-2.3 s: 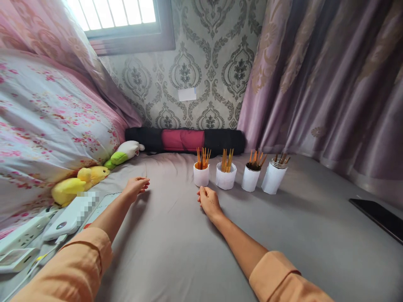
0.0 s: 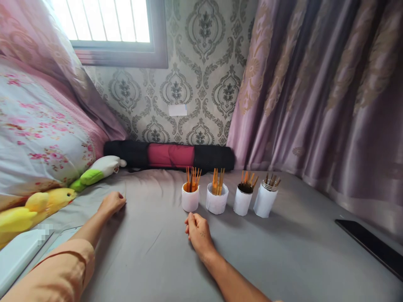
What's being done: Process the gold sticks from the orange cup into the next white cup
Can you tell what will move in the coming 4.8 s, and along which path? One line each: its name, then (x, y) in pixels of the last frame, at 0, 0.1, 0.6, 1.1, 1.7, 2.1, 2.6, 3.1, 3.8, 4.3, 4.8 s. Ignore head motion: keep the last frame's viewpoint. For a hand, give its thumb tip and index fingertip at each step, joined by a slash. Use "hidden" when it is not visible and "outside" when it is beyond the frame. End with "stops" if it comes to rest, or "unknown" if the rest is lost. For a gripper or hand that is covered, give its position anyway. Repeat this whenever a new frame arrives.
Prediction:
gold stick: hidden hidden hidden (129, 192) (132, 194) (136, 201) (144, 205) (151, 206) (163, 207) (172, 203) (181, 210)
left hand: (124, 202)/(124, 202) (124, 203)/(124, 202) (123, 204)/(124, 204) (131, 198)/(130, 199) (137, 200)/(139, 197) (146, 209)/(146, 202) (155, 215)/(157, 208) (164, 221)/(167, 214) (171, 229)/(175, 223) (173, 234)/(180, 226) (174, 238)/(182, 234)

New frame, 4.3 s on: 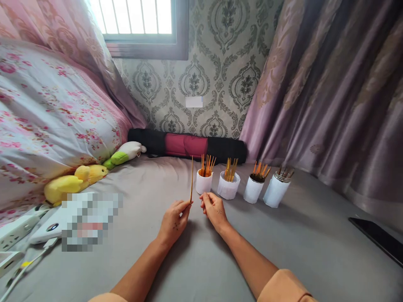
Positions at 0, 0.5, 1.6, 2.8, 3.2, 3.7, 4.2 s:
gold stick: (191, 182) (199, 189) (205, 195) (208, 196) stops
left hand: (191, 207)/(196, 203) (192, 211)/(198, 210) (188, 213)/(193, 213) (195, 210)/(197, 210) (196, 210)/(199, 209) (196, 214)/(200, 209) (197, 215)/(201, 210)
right hand: (204, 193)/(200, 200) (206, 192)/(200, 197) (202, 193)/(199, 197) (208, 191)/(205, 197) (208, 192)/(205, 197) (209, 191)/(206, 197) (212, 188)/(208, 192)

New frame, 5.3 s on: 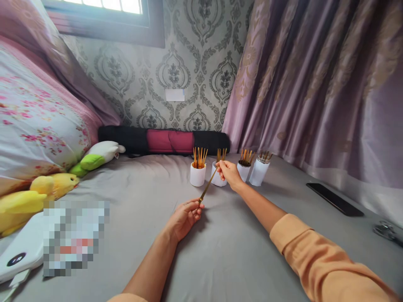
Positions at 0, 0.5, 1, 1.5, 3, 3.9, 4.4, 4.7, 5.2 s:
gold stick: (208, 185) (212, 177) (214, 163) (216, 151) (204, 154) (200, 161) hidden hidden hidden
left hand: (200, 205)/(201, 199) (197, 200)/(198, 197) (193, 198)/(195, 195) (193, 198)/(195, 195) (192, 197)/(194, 195) (192, 197)/(194, 195) (192, 197)/(194, 195) (192, 199)/(194, 195) (190, 202)/(192, 195)

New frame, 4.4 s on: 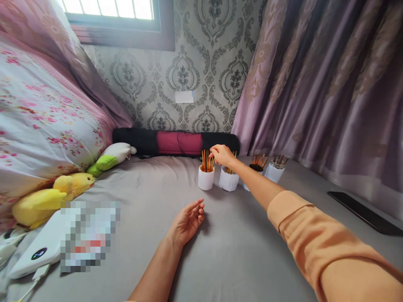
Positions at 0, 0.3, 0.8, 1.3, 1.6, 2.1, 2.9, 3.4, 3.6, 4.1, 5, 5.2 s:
tall white cup of dark sticks: (273, 173) (273, 173) (273, 173) (273, 173) (273, 173) (273, 173) (278, 173) (274, 167) (273, 161) (269, 156) (261, 154) (261, 154)
left hand: (200, 203)/(202, 200) (200, 204)/(202, 200) (198, 207)/(200, 201) (200, 208)/(201, 201) (220, 210)/(219, 204) (267, 212)/(266, 210) (260, 213)/(263, 211) (259, 211)/(262, 210) (257, 210)/(260, 210) (258, 208)/(261, 209) stops
right hand: (213, 150)/(209, 153) (223, 153)/(219, 155) (242, 163)/(238, 165) (277, 168)/(273, 171) (287, 164)/(281, 165) (284, 163)/(279, 164) (282, 163)/(282, 168) (282, 157)/(280, 161) (279, 152)/(278, 155) (270, 147)/(270, 149) (262, 144)/(261, 147) (261, 145)/(260, 148)

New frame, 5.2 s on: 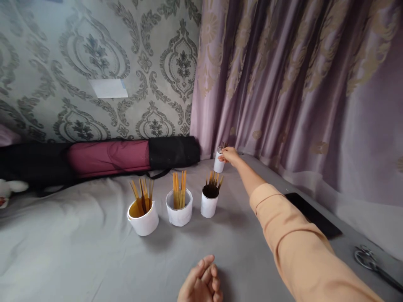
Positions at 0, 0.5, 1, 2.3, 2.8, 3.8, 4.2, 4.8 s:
white cup with black interior, holding sticks: (210, 202) (210, 202) (210, 202) (208, 202) (207, 202) (222, 187) (227, 180) (228, 172)
left hand: (204, 261)/(213, 260) (204, 260)/(211, 258) (197, 255)/(200, 249) (187, 227)/(187, 206) stops
right hand: (219, 150)/(219, 152) (219, 150)/(219, 152) (226, 155)/(223, 153) (212, 197)/(208, 195) (211, 197)/(210, 201) (226, 179)/(225, 183) (230, 172)/(228, 176) (228, 164)/(227, 167)

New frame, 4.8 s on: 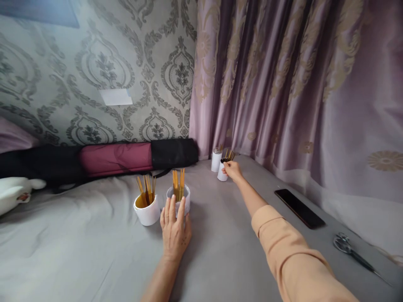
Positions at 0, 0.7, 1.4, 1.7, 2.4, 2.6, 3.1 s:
right hand: (224, 163)/(222, 166) (221, 161)/(219, 164) (222, 163)/(219, 163) (223, 162)/(221, 161) (215, 177)/(213, 175) (211, 182)/(209, 180) (190, 193)/(188, 190)

